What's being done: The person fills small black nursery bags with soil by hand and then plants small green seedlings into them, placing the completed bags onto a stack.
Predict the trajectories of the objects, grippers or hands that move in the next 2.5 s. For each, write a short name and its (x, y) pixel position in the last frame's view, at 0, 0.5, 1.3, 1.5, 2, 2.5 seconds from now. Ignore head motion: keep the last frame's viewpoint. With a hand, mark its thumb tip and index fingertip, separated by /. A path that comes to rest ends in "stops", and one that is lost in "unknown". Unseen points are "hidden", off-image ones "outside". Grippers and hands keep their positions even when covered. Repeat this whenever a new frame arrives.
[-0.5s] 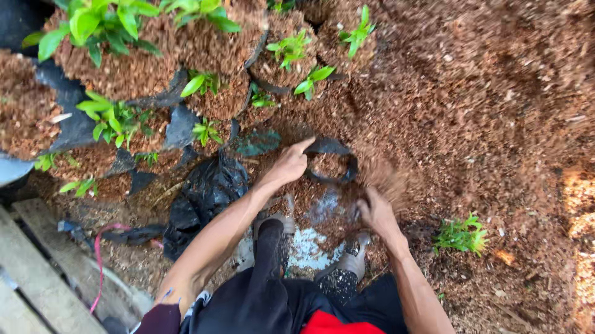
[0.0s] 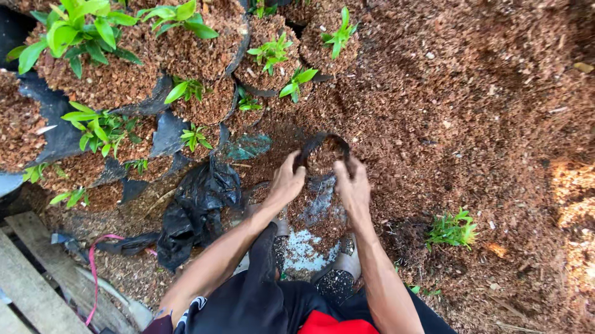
small black nursery bag: (324, 158) (316, 158) (325, 177) (327, 179) (327, 179) (322, 184)
left hand: (300, 170)/(297, 153) (289, 153)/(291, 152) (311, 164)/(313, 150) (317, 161)/(318, 149) (305, 174)/(310, 155) (298, 179)/(304, 159)
right hand: (340, 162)/(351, 157) (346, 174)/(346, 188) (369, 173)/(369, 161) (355, 185)/(361, 170) (352, 156)/(343, 158) (348, 102)/(373, 70)

